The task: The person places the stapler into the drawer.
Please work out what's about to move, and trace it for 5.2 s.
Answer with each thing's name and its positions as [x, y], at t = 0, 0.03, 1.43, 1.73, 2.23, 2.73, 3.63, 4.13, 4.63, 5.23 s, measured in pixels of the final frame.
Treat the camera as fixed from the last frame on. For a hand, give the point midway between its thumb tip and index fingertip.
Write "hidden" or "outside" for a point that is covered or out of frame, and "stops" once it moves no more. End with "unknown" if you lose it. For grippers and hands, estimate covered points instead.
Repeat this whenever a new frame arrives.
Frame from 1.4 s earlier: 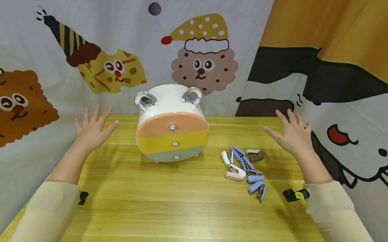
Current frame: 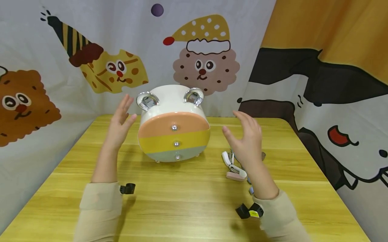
orange drawer with silver knob: [174, 124] [174, 124] [174, 124] [174, 124] [174, 126] [175, 131] [176, 139] stops
left hand: [132, 103] [133, 104] [140, 107] stops
right hand: [229, 119] [228, 120] [175, 129] [173, 129] [173, 131] [175, 139] [177, 150] [183, 147] [204, 143] [241, 132]

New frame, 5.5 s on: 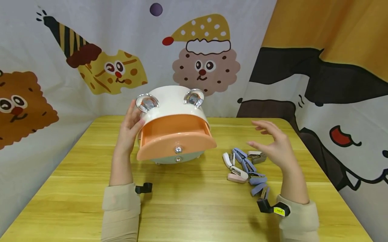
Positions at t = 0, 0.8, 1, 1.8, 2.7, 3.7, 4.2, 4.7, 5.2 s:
gray and white mini stapler: [257, 157] [257, 157] [257, 157] [258, 158] [261, 148] [251, 132] [227, 125] [207, 120] [194, 121]
right hand: [252, 134] [260, 146] [260, 150] [258, 157] [261, 147] [251, 131] [227, 125] [205, 119] [193, 120]

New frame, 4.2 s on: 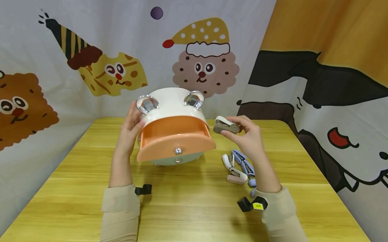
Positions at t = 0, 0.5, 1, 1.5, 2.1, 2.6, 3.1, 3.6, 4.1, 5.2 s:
gray and white mini stapler: [226, 126] [206, 121] [194, 122] [196, 132] stops
right hand: [226, 126] [205, 120] [193, 121] [193, 120] [213, 125] [225, 135] [235, 142] [239, 147] [239, 152] [240, 153]

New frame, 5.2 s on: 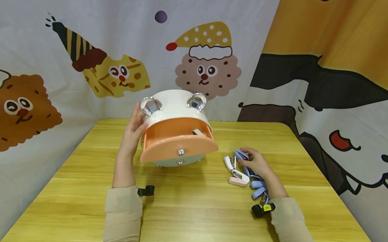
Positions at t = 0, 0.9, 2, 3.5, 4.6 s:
blue mini stapler: [242, 156] [243, 144] [222, 125] [183, 135] [183, 135]
right hand: [242, 155] [243, 144] [221, 126] [184, 123] [224, 133]

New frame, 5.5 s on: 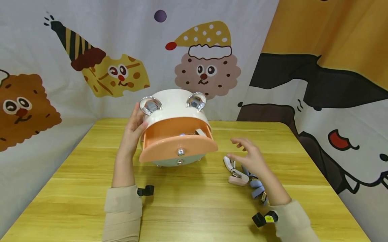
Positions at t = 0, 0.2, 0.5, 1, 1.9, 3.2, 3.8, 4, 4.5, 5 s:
white mini stapler: [229, 163] [229, 163] [229, 163] [230, 162] [230, 161] [232, 148] [230, 137] [226, 132] [205, 123] [178, 121]
right hand: [230, 148] [230, 150] [230, 155] [231, 159] [230, 161] [231, 148] [229, 136] [224, 132] [203, 123] [175, 121]

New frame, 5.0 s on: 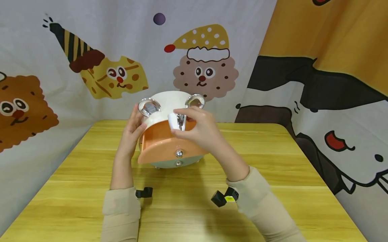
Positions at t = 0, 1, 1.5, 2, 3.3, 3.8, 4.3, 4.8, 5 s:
orange drawer with silver knob: [177, 145] [177, 145] [177, 145] [177, 145] [177, 144] [178, 144] [176, 139] [175, 132] [175, 130]
white mini stapler: [177, 122] [161, 129] hidden hidden [163, 140] [163, 140] hidden hidden hidden
right hand: [174, 122] [156, 127] [159, 124] [168, 126] [180, 154] [177, 157] [175, 149] [174, 137] [174, 135]

